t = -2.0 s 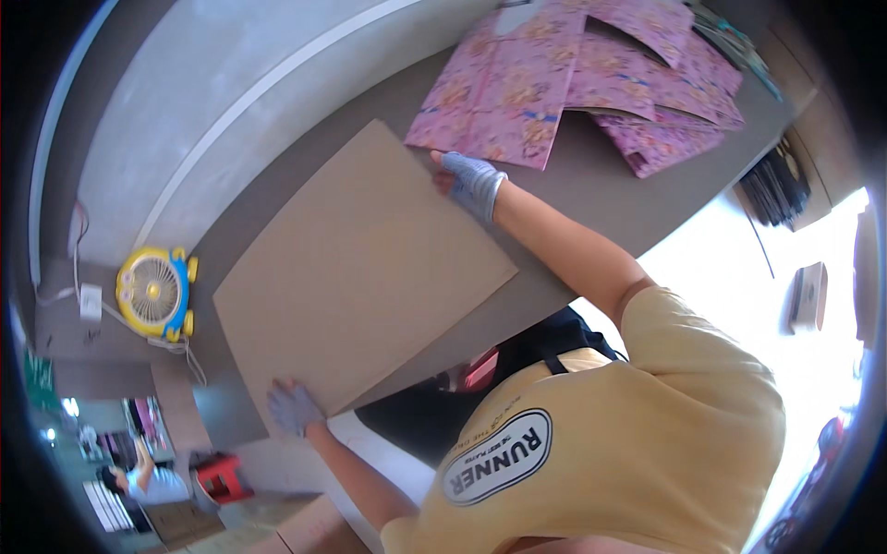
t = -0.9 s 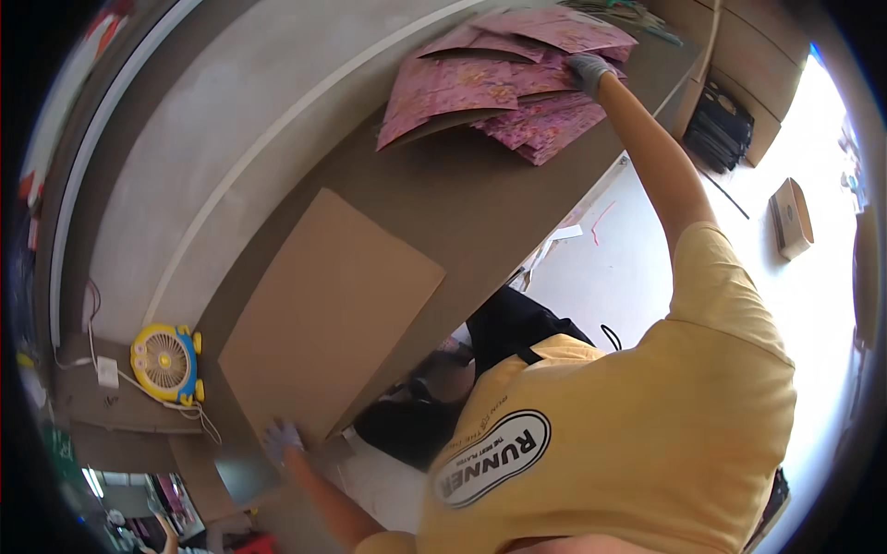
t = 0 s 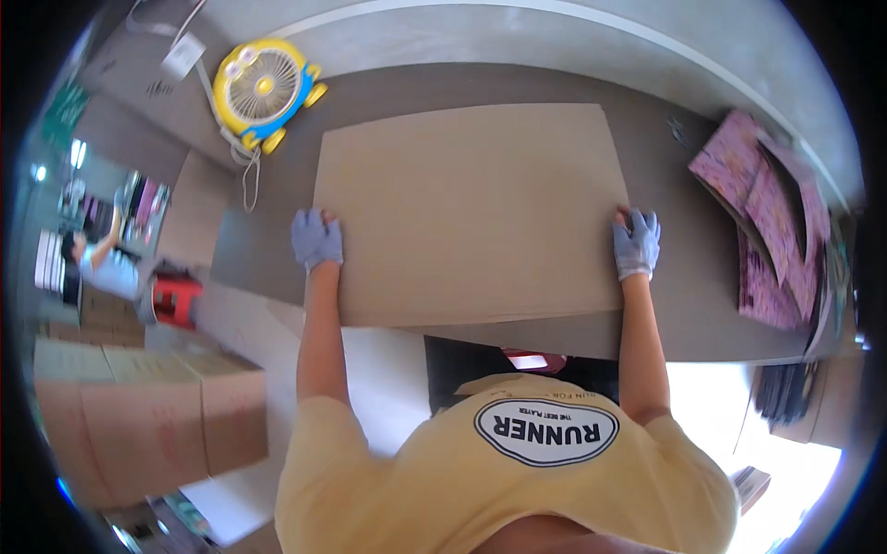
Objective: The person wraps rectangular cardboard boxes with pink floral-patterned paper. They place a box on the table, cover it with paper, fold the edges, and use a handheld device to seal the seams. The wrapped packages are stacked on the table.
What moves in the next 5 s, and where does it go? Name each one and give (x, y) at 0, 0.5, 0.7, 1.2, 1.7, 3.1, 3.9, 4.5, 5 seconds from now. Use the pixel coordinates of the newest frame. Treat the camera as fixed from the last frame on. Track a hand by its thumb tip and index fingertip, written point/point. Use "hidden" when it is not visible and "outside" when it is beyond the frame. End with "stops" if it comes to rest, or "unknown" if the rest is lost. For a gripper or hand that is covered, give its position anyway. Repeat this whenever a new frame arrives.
pink floral paper sheet with brown back: (471, 211) (499, 212) (504, 214) (509, 194) (516, 239) (488, 244) (483, 245) (511, 230) (524, 230)
left hand: (329, 216)/(315, 211) (346, 229)/(326, 232) (348, 233)/(331, 235) (317, 223)/(315, 218) (350, 196)/(352, 186) (360, 256)/(359, 236) (504, 211)/(474, 166) (527, 238)/(498, 194) (532, 238)/(504, 199)
right hand: (614, 222)/(629, 205) (642, 228)/(659, 217) (644, 233)/(660, 225) (665, 232)/(666, 230) (681, 255)/(677, 249) (575, 271)/(574, 243) (476, 233)/(455, 228) (515, 172)/(512, 173) (437, 110)/(447, 82)

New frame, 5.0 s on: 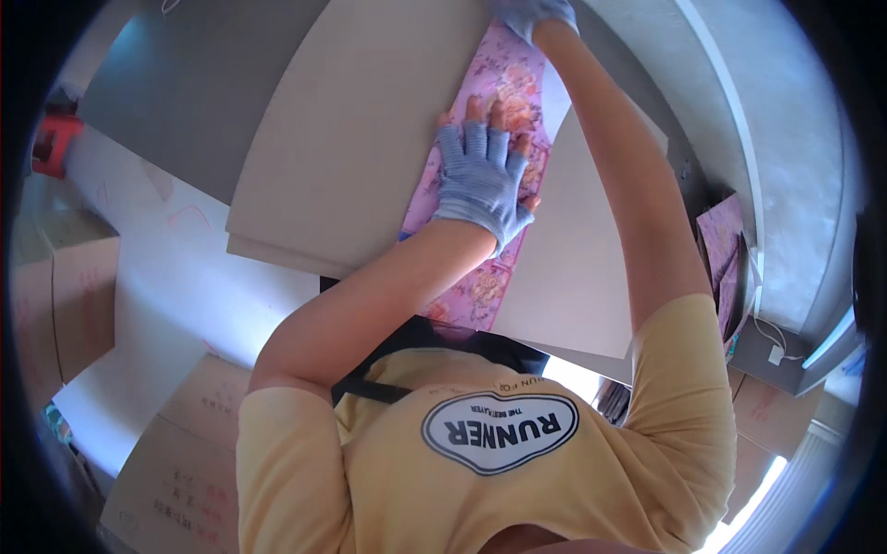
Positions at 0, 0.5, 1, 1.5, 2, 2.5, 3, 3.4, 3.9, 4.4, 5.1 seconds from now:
pink floral paper sheet with brown back: (488, 166) (476, 191) (476, 193) (488, 219) (494, 197) (491, 208) (490, 206) (495, 211) (505, 227) (494, 238) (516, 217)
left hand: (530, 196)/(521, 134) (496, 315)/(502, 261) (443, 321)/(434, 285) (439, 276)/(457, 276) (471, 297)/(468, 298) (457, 268)/(461, 255) (452, 271)/(449, 253) (456, 283)/(452, 251) (464, 303)/(431, 230) (366, 275)/(363, 242) (419, 275)/(386, 235)
right hand: outside outside (450, 6)/outside (457, 93)/(453, 56) (500, 275)/(466, 230) (496, 286)/(458, 249) (504, 219)/(500, 188) (525, 234)/(523, 196) (571, 230)/(542, 194) (453, 284)/(443, 260) (448, 269)/(419, 250)

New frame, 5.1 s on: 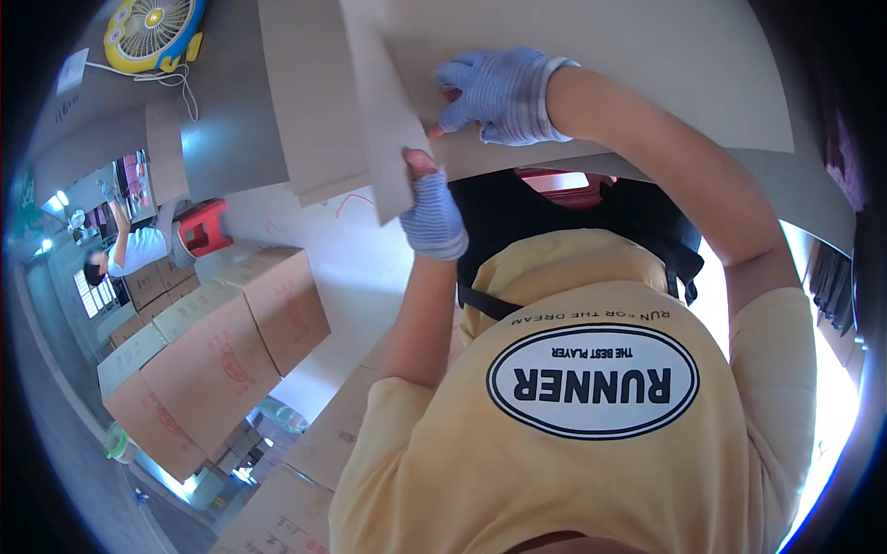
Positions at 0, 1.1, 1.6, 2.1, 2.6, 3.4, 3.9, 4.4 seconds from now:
pink floral paper sheet with brown back: (513, 42) (479, 18) (477, 7) (478, 17) (490, 27) (498, 25) (507, 49) (494, 9)
left hand: (419, 146)/(402, 130) (573, 165)/(527, 93) (562, 86)/(539, 24) (586, 99)/(559, 34) (592, 100)/(561, 34) (636, 164)/(613, 91) (638, 149)/(615, 81) (598, 134)/(597, 82)
right hand: (482, 128)/(445, 126) outside outside outside (337, 40)/(305, 27) outside (336, 14)/outside (397, 227)/(359, 199)

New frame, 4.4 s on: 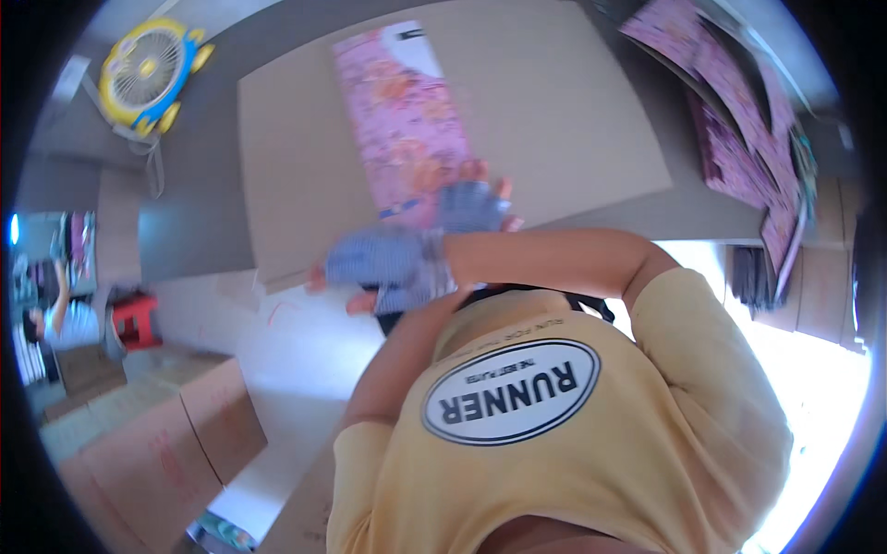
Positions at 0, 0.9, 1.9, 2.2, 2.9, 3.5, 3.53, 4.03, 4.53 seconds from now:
pink floral paper sheet with brown back: (437, 125) (502, 145) (468, 147) (475, 127) (468, 127) (463, 130) (467, 134) (483, 171) (583, 105)
left hand: (514, 218)/(512, 178) (431, 52)/(410, 39) (455, 64)/(424, 35) (452, 67)/(419, 39) (463, 78)/(434, 50) (464, 67)/(431, 40) (465, 66)/(433, 40) (464, 93)/(438, 61) (442, 45)/(415, 22)
right hand: (369, 299)/(335, 277) (647, 80)/(620, 55) (463, 158)/(460, 111) (467, 175)/(460, 129) (459, 9)/outside (547, 207)/(554, 158) (549, 211)/(558, 162) (580, 239)/(569, 230) (651, 223)/(645, 196)

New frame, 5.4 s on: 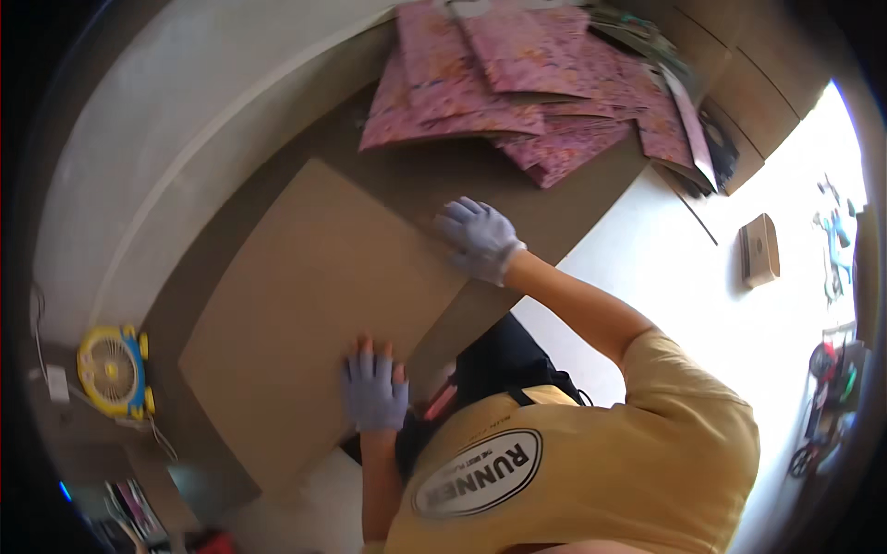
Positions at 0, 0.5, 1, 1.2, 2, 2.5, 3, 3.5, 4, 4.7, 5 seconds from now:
pink floral paper sheet with brown back: (527, 53) (527, 53) (527, 53) (527, 53) (521, 51) (470, 90) (474, 80) stops
second brown-backed paper sheet: (316, 319) (306, 323) (311, 313) (314, 317) (315, 315) (315, 315) (315, 315) (302, 333) (316, 321) (308, 332) (303, 336)
left hand: (402, 369)/(385, 342) (396, 363)/(385, 343) (394, 375)/(375, 358) (393, 371)/(375, 353) (376, 359)/(371, 348) (374, 357)/(368, 346) (408, 360)/(386, 340) (412, 342)/(400, 329) (407, 382)/(402, 379) (415, 372)/(410, 368) (417, 370)/(413, 364)
right hand: (454, 217)/(449, 185) (355, 221)/(369, 198) (344, 229)/(355, 205) (351, 224)/(358, 208) (512, 102)/(534, 67) (486, 142)/(505, 109) (460, 158)/(460, 127) (361, 204)/(362, 181) (378, 159)/(367, 166) (519, 82)/(531, 61) (347, 174)/(346, 158)

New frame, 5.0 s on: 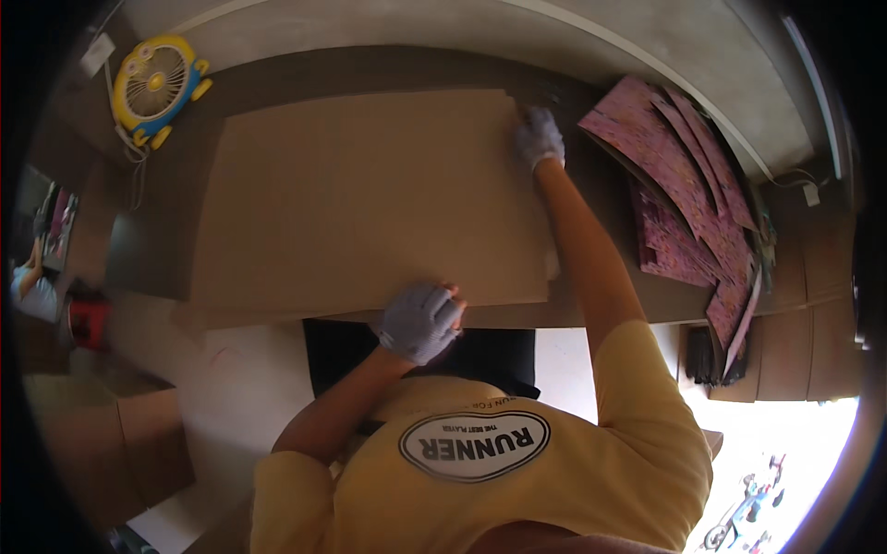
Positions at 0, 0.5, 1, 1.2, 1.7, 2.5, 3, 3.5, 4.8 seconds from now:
second brown-backed paper sheet: (374, 201) (412, 200) (418, 270) (424, 274) (374, 226) (372, 216) (367, 198) (361, 189) (367, 218)
left hand: (456, 313)/(461, 305) (432, 297)/(424, 288) (270, 205)/(246, 189) (257, 197)/(234, 186) (203, 187)/(188, 197) (188, 187)/(185, 188) (163, 197)/(167, 189) (167, 195)/(170, 188) (217, 142)/(210, 149)
right hand: (525, 124)/(531, 113) (527, 106)/(544, 101) (525, 112)/(536, 104) (535, 132)/(542, 128) (529, 139)/(537, 133) (535, 130)/(534, 129) (544, 122)/(540, 116) (540, 130)/(542, 135) (523, 139)/(535, 129)

